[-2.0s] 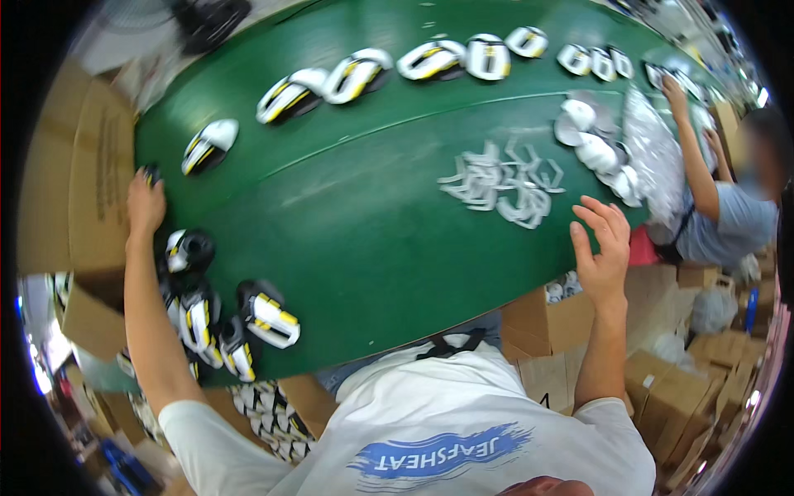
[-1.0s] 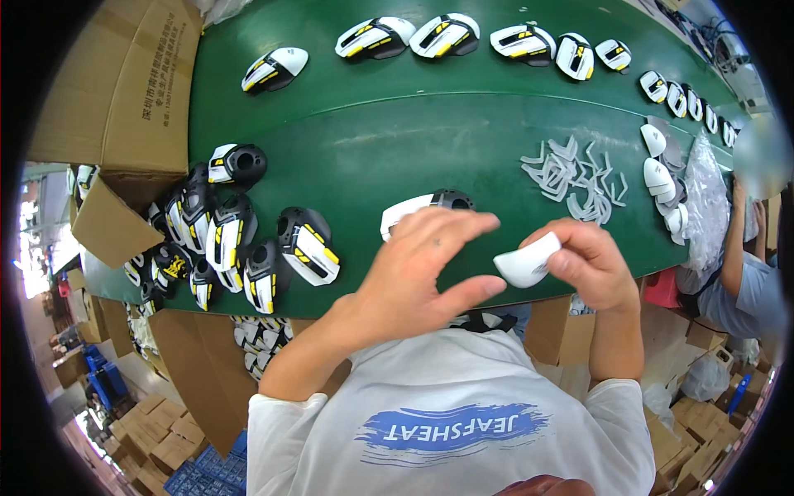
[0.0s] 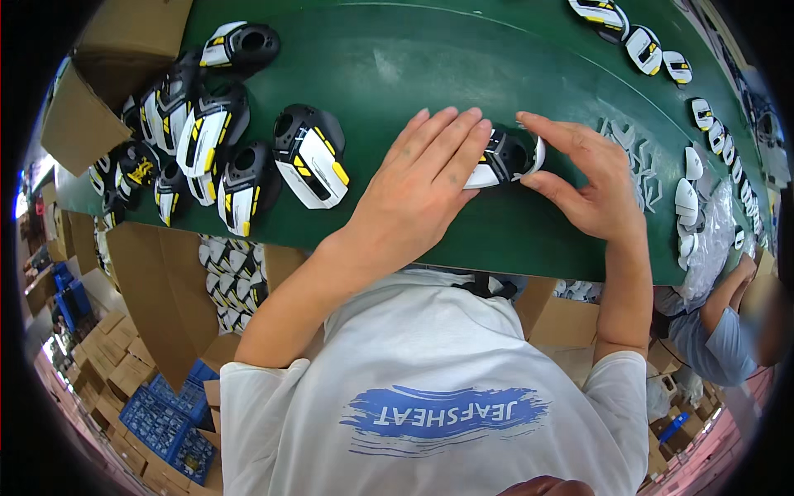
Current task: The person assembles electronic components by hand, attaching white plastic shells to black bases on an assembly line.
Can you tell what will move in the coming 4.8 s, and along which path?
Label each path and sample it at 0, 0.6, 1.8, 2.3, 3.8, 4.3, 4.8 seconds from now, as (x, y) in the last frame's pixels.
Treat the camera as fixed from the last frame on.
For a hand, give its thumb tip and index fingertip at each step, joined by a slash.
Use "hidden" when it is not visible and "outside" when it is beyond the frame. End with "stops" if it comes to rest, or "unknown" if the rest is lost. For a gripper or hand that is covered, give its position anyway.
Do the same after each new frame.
black, white and yellow mouse shell: (484, 159) (482, 157) (500, 209) (282, 292) hidden hidden hidden
white curved cap: (536, 155) (512, 153) (550, 205) (293, 268) hidden hidden hidden
white curved cap: hidden hidden hidden hidden hidden (680, 202) (513, 202)
black, white and yellow mouse shell: (212, 128) (212, 128) (212, 128) (212, 128) (212, 128) (212, 128) outside
black, white and yellow mouse shell: (239, 46) (239, 46) (239, 46) (239, 46) (239, 46) outside (233, 68)
left hand: (464, 190)/(483, 122) (469, 183)/(497, 111) (469, 204)/(490, 190) (300, 310)/(262, 289) outside outside outside
right hand: (528, 184)/(527, 127) (514, 180)/(512, 127) (518, 242)/(520, 162) (512, 271)/(484, 239) (671, 187)/(684, 174) (676, 203)/(690, 184) (508, 227)/(525, 183)

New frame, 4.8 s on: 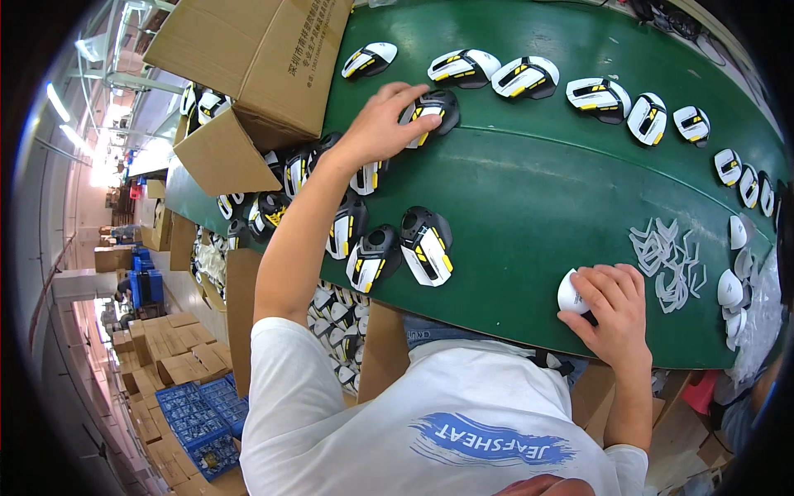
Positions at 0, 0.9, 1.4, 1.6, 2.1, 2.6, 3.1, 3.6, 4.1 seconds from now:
white curved cap: (572, 293) (589, 276) (604, 283) (600, 288) (629, 285) (579, 250) (584, 250) (598, 249) (607, 233)
black, white and yellow mouse shell: (427, 117) (426, 157) stops
mouse shell with white cap: (368, 60) (439, 90) (543, 295) (543, 295) (401, 320) (327, 135) (418, 50) (339, 103) (319, 325)
mouse shell with white cap: (463, 67) (463, 67) (463, 67) (463, 67) (463, 67) (463, 67) (446, 69) hidden hidden
left hand: (429, 116)/(416, 86) (427, 126)/(414, 65) (523, 318)/(552, 265) (531, 321)/(551, 263) (407, 344)/(373, 298) (348, 154)/(334, 117) (445, 90)/(434, 52) (350, 142)/(324, 76) (330, 330)/(306, 320)
right hand: (567, 314)/(581, 277) (575, 289)/(610, 251) (596, 299)/(607, 246) (592, 305)/(600, 263) (621, 295)/(620, 258) (574, 265)/(570, 234) (569, 269)/(567, 243) (591, 262)/(583, 235) (598, 234)/(595, 209)

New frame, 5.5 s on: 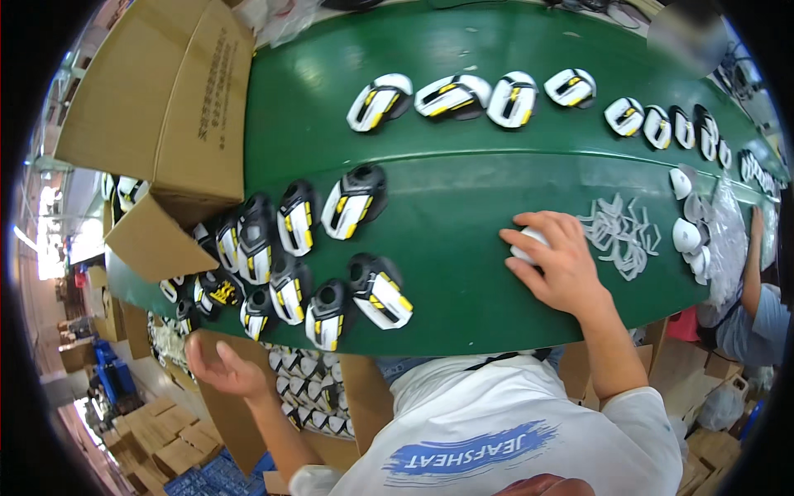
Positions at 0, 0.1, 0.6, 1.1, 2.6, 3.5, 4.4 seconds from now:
white curved cap: (530, 244) (533, 244) (508, 243) (511, 244) (535, 255) (530, 250) (554, 235)
mouse shell with white cap: (380, 102) (380, 102) (369, 64) (407, 63) hidden hidden hidden
mouse shell with white cap: (512, 99) (512, 99) (512, 99) (512, 99) (512, 99) (488, 47) (247, 380)
mouse shell with white cap: (569, 87) (569, 87) (569, 87) (569, 87) (569, 87) (569, 87) (273, 389)
left hand: (223, 337)/(198, 331) (246, 271)/(217, 246) (367, 80)/(366, 66) (419, 112)/(397, 76) (322, 345)/(286, 340) (511, 67)/(492, 53) (305, 388)/(265, 379)
right hand: (518, 260)/(512, 235) (520, 260)/(515, 235) (502, 268)/(497, 251) (503, 271)/(497, 255) (530, 253)/(523, 235) (521, 272)/(516, 258) (544, 234)/(536, 217)

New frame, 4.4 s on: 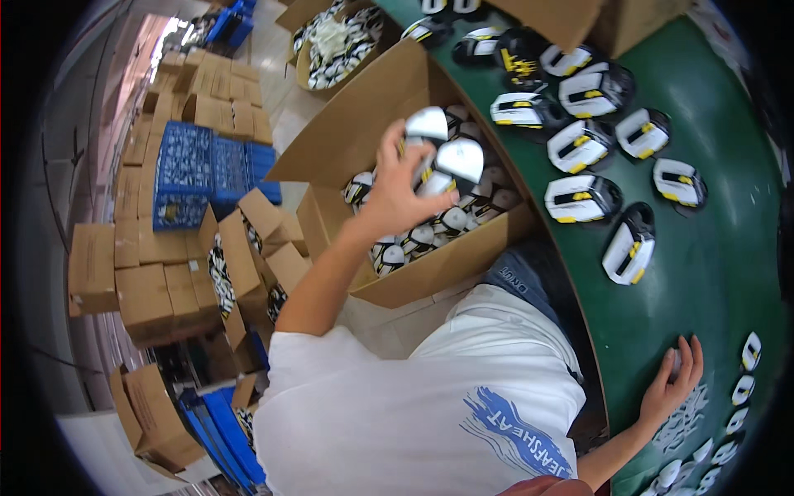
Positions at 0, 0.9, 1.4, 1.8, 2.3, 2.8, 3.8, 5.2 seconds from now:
white curved cap: (675, 362) (677, 362) (683, 365) (680, 367) (671, 368) (674, 370) (683, 378) (683, 378)
black, white and yellow mouse shell: (629, 244) (629, 244) (629, 244) (629, 244) (629, 244) (629, 244) (650, 322) (648, 346)
mouse shell with white cap: (751, 351) (751, 351) (751, 351) (763, 289) (432, 178) (496, 206) hidden hidden
left hand: (450, 200)/(429, 150) (430, 140)/(420, 106) (741, 334)/(763, 319) (758, 294)/(777, 288) (429, 198)/(418, 159) (488, 221)/(497, 196) (611, 332)/(642, 340) (612, 337)/(664, 332)
right hand: (674, 353)/(683, 340) (665, 360)/(676, 349) (657, 350)/(669, 341) (652, 357)/(665, 349) (667, 359)/(676, 347) (675, 362)/(682, 354) (648, 398)/(683, 380) (659, 427)/(668, 428)

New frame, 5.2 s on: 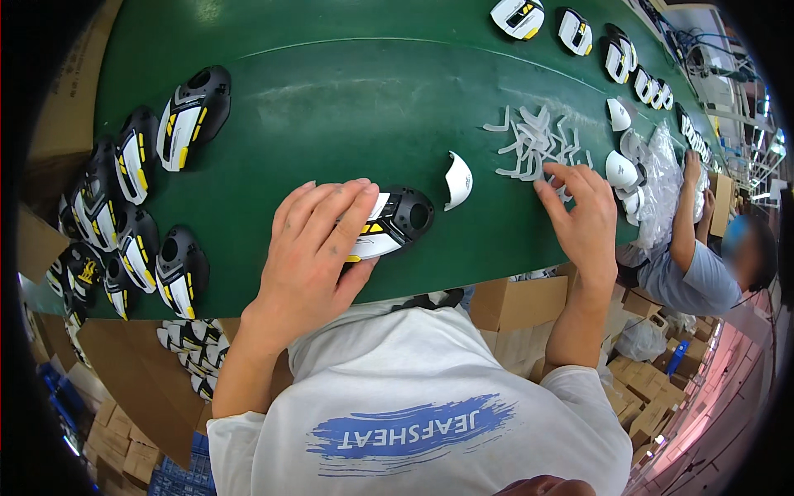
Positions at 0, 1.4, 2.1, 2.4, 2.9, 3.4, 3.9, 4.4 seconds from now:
translucent plastic strip: hidden (464, 289) (402, 222) (407, 232) (417, 228) (411, 224) (407, 218) (400, 221)
left hand: (359, 257)/(375, 188) (421, 287)/(426, 283) (378, 255)/(385, 196) (383, 259)/(382, 194) (386, 260)/(386, 192) (391, 262)/(390, 196) (384, 256)/(384, 194) (383, 258)/(374, 193)
right hand: (543, 188)/(552, 175) (482, 288)/(490, 262) (421, 240)/(426, 235) (430, 236)/(433, 238) (436, 234)/(439, 236) (425, 242)/(405, 211) (453, 231)/(408, 230) (449, 237)/(407, 222)

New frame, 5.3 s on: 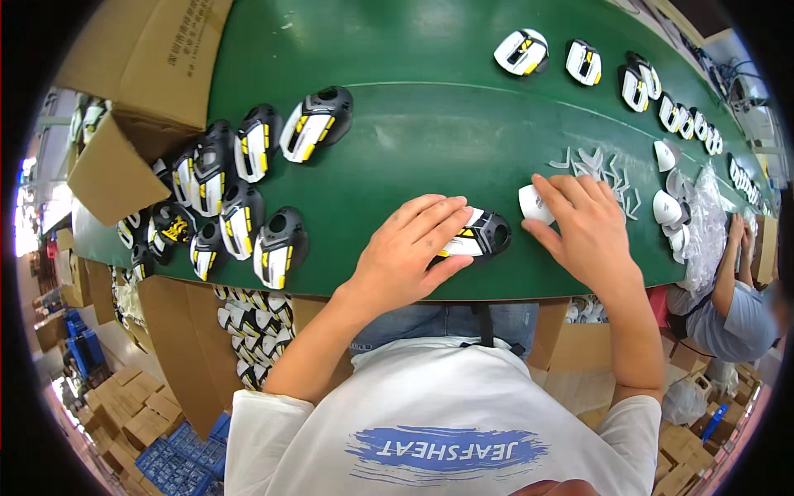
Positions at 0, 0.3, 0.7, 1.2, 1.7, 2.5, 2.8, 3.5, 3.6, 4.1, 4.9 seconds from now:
white curved cap: (536, 205) (534, 207) (498, 232) (497, 230) (495, 231) (497, 242) (505, 229) (435, 288) (383, 314) (280, 346) hidden
black, white and yellow mouse shell: (469, 233) (467, 236) (469, 233) (471, 236) (463, 231) (467, 246) (471, 246) (422, 297) (383, 324) (285, 355) hidden
left hand: (463, 261)/(468, 211) (466, 260)/(469, 209) (458, 260)/(470, 206) (460, 266)/(471, 210) (460, 255)/(464, 198) (470, 267)/(464, 201) (475, 273)/(461, 195) (439, 327)/(422, 263) (395, 346)/(361, 285) (293, 357)/(269, 353) (301, 331)/(285, 323)
right hand: (538, 226)/(540, 182) (537, 226)/(534, 183) (497, 256)/(493, 217) (496, 260)/(493, 221) (509, 258)/(491, 216) (508, 250)/(495, 207) (512, 265)/(499, 202) (476, 320)/(485, 256) (505, 252)/(502, 229) (485, 211)/(478, 203) (454, 241)/(448, 232)

